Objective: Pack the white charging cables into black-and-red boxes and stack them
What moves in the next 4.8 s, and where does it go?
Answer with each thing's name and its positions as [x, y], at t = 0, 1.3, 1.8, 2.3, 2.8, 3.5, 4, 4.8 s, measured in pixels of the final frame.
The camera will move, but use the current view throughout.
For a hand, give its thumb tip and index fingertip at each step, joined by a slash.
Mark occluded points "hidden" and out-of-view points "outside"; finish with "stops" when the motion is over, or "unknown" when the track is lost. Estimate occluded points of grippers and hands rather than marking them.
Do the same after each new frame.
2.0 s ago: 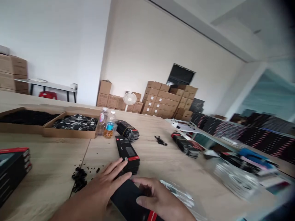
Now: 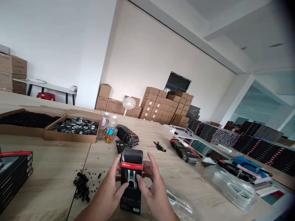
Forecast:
black-and-red cable box: [131, 181] [137, 198] [141, 204] [137, 197] [31, 151] [1, 161] stops
black-and-red cable box: [121, 146] [121, 146] [121, 146] [121, 146] [127, 155] [130, 152] [91, 137] [104, 138]
white cable in clear tray: [131, 179] [144, 200] [150, 207] [142, 195] hidden hidden hidden hidden
left hand: [124, 181]/[119, 156] [130, 183]/[133, 179] [132, 176]/[140, 178] [127, 193]/[130, 167] [30, 169]/[38, 143] [103, 160]/[107, 158] [98, 156]/[97, 150] [104, 159]/[106, 158]
right hand: [140, 174]/[147, 153] [147, 185]/[150, 185] [147, 179]/[145, 180] [143, 179]/[140, 177] [127, 164]/[131, 155] [125, 161]/[122, 157] [102, 172]/[97, 174] [108, 162]/[105, 166]

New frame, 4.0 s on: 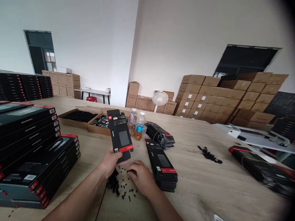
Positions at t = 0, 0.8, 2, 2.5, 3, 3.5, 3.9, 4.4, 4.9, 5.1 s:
black-and-red cable box: [120, 135] [131, 137] [124, 174] [129, 188] [141, 190] [139, 190] [140, 179] [136, 191] [132, 193] [133, 195]
left hand: [126, 155]/[125, 149] [132, 160]/[134, 159] [128, 151]/[139, 160] [141, 174]/[144, 175] [138, 164]/[149, 175] [134, 160]/[158, 193] [141, 163]/[141, 172] [135, 158]/[129, 147] [136, 158]/[136, 157] [137, 160]/[137, 162]
right hand: [131, 173]/[126, 173] [136, 163]/[134, 167] [139, 164]/[142, 167] [156, 155]/[154, 165] [149, 160]/[146, 159] [154, 159]/[146, 168] [146, 160]/[142, 158] [143, 162]/[145, 151] [141, 165]/[140, 158] [149, 158]/[143, 163]

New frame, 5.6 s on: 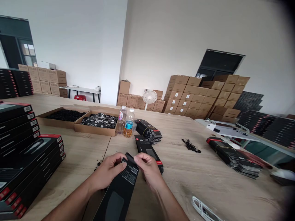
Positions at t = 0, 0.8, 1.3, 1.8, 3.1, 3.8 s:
black-and-red cable box: [119, 192] [121, 195] [121, 192] [126, 170] [148, 188] [149, 168]
white cable in clear tray: [205, 210] [205, 210] [205, 210] [205, 210] [219, 212] [147, 170]
left hand: [128, 163]/[129, 165] [129, 167]/[131, 161] [126, 158]/[126, 158] [110, 141]/[108, 142] [125, 198]/[135, 176] [134, 181]/[132, 161]
right hand: [134, 156]/[135, 160] [132, 162]/[134, 165] [135, 156]/[130, 157] [134, 170]/[137, 148] outside/[219, 200] [160, 179]/[186, 156]

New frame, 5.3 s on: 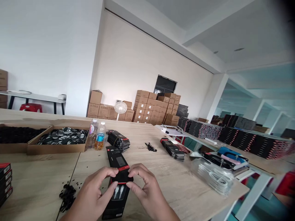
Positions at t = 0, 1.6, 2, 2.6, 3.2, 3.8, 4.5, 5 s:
black-and-red cable box: [118, 194] [118, 190] [50, 166] outside outside stops
black-and-red cable box: [118, 158] [118, 158] [118, 158] [118, 158] [122, 159] [81, 139] [91, 143] [92, 142]
left hand: [114, 182]/[116, 176] [110, 202]/[113, 173] [41, 191]/[52, 152] outside/[4, 165] [100, 169]/[103, 173] [85, 157]/[86, 154] [85, 166]/[87, 162] [89, 162]/[91, 161]
right hand: [128, 181]/[129, 178] [127, 173]/[125, 169] [122, 173]/[121, 166] unknown

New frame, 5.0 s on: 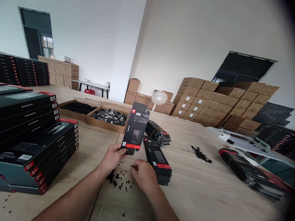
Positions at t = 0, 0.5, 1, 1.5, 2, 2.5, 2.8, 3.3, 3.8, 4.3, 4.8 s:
black-and-red cable box: [135, 129] [143, 134] [153, 136] [154, 144] [133, 179] [137, 185] [150, 185] [136, 181] [139, 189] [136, 195] [139, 199]
left hand: [130, 149]/[131, 148] [136, 153]/[138, 154] [140, 157]/[143, 157] [142, 158]/[146, 157] [135, 151]/[141, 162] [134, 154]/[149, 173] [143, 161]/[146, 176] [134, 151]/[133, 154] [136, 153]/[135, 149] [141, 161]/[141, 163] [140, 164]/[140, 157]
right hand: [135, 168]/[133, 169] [136, 157]/[133, 159] [137, 157]/[136, 156] [150, 150]/[145, 148] [146, 154]/[147, 150] unknown

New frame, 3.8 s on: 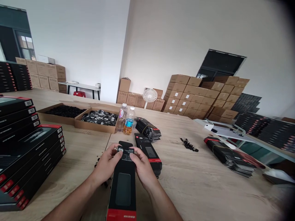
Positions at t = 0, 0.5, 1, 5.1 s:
black-and-red cable box: [123, 184] [119, 191] [122, 193] hidden
left hand: [124, 150]/[124, 147] [128, 158]/[130, 159] [128, 161]/[129, 154] unknown
right hand: [130, 152]/[130, 148] [133, 154]/[133, 152] [132, 156]/[134, 159] outside

